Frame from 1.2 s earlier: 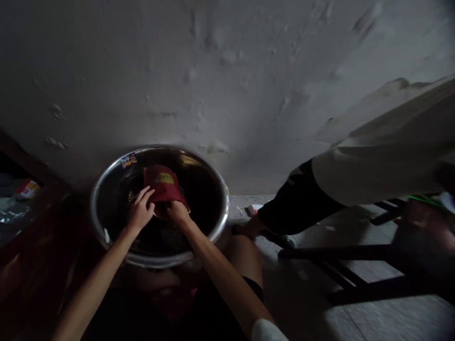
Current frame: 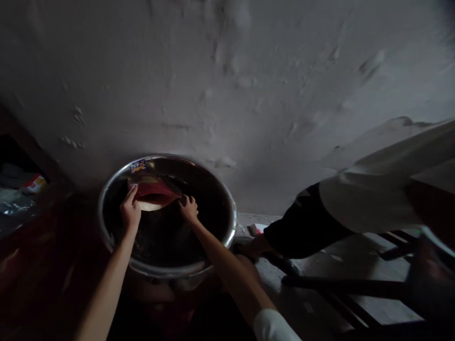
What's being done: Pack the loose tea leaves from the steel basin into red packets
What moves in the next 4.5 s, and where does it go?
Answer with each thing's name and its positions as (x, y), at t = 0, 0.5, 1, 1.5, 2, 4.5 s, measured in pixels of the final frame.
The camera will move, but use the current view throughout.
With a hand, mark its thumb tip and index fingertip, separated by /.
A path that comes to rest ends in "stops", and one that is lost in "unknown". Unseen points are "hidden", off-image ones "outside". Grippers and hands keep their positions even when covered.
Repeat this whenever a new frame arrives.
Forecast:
red tea packet with gold emblem: (153, 191) (156, 192) (155, 192) (154, 190) (158, 191) (158, 200)
left hand: (134, 201)/(139, 185) (143, 201)/(144, 187) (145, 204)/(147, 189) (146, 206)/(152, 190) (144, 205)/(150, 189) (140, 203)/(146, 189)
right hand: (178, 201)/(182, 195) (161, 234)/(164, 214) (163, 229)/(168, 217) (161, 198)/(165, 193) (155, 201)/(155, 196) (178, 191)/(181, 186)

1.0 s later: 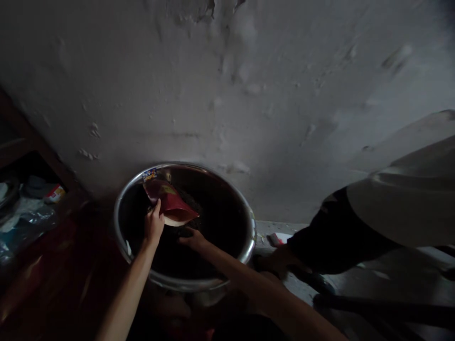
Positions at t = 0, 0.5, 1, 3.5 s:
right hand: (178, 239)/(183, 227) (175, 208)/(179, 203) (169, 211)/(169, 205) (192, 201)/(194, 195)

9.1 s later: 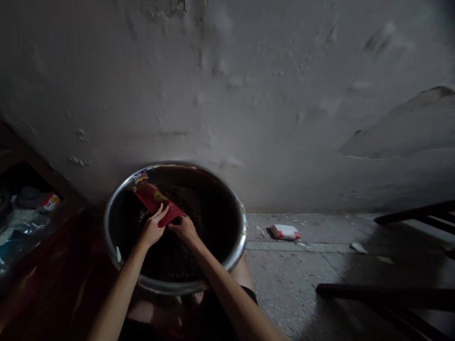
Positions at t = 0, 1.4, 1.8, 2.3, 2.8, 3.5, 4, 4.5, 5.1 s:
red tea packet with gold emblem: (158, 202) (155, 202) (155, 203) (154, 201) (153, 187) (153, 194) (168, 200) (172, 201) (177, 203)
left hand: (164, 224)/(170, 206) (156, 226)/(165, 208) (156, 226)/(164, 207) (150, 218)/(154, 203) (141, 212)/(129, 197) (150, 210)/(132, 196) (154, 212)/(150, 198) (155, 213)/(161, 208) (162, 218)/(171, 213)
right hand: (169, 226)/(171, 217) (164, 223)/(164, 213) (192, 230)/(193, 227) (189, 215)/(184, 212) (168, 168)/(170, 168) (158, 175)/(162, 179) (183, 200)/(181, 193) (182, 201)/(178, 197) (188, 231)/(185, 221)

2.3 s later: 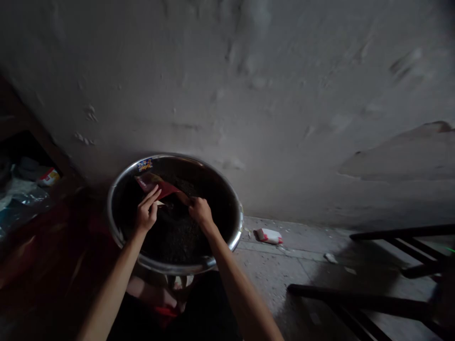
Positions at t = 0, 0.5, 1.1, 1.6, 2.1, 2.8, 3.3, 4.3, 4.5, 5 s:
red tea packet with gold emblem: (160, 188) (161, 174) (160, 180) (171, 189) (175, 191) (181, 192) (180, 193) (177, 184) (176, 182) (179, 188)
left hand: (155, 203)/(161, 189) (148, 196)/(138, 180) (154, 196)/(139, 180) (158, 198)/(157, 183) (160, 199)/(167, 195) (166, 204)/(175, 201) (169, 205)/(175, 204) (167, 205)/(174, 202) (163, 201)/(168, 197) (164, 199)/(167, 197)
right hand: (191, 205)/(186, 202) (178, 157)/(179, 158) (169, 163)/(171, 167) (184, 191)/(182, 184) (183, 192)/(180, 188) (186, 220)/(183, 211) (194, 231)/(187, 215) (168, 196)/(167, 192) (174, 195)/(170, 191) (186, 228)/(191, 218)

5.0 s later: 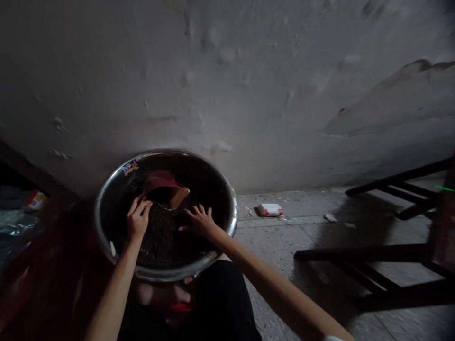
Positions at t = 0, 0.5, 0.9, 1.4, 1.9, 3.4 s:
red tea packet with gold emblem: (164, 190) (166, 191) (169, 193) (163, 190) (165, 195) (156, 187)
left hand: (150, 205)/(153, 202) (154, 208)/(157, 206) (161, 214)/(166, 213) (154, 210)/(158, 209) (155, 208)/(157, 207) (145, 209)/(142, 199)
right hand: (181, 228)/(185, 216) (190, 244)/(178, 226) (179, 231)/(173, 214) (170, 204)/(166, 205) (168, 263)/(159, 229) (172, 193)/(164, 194)

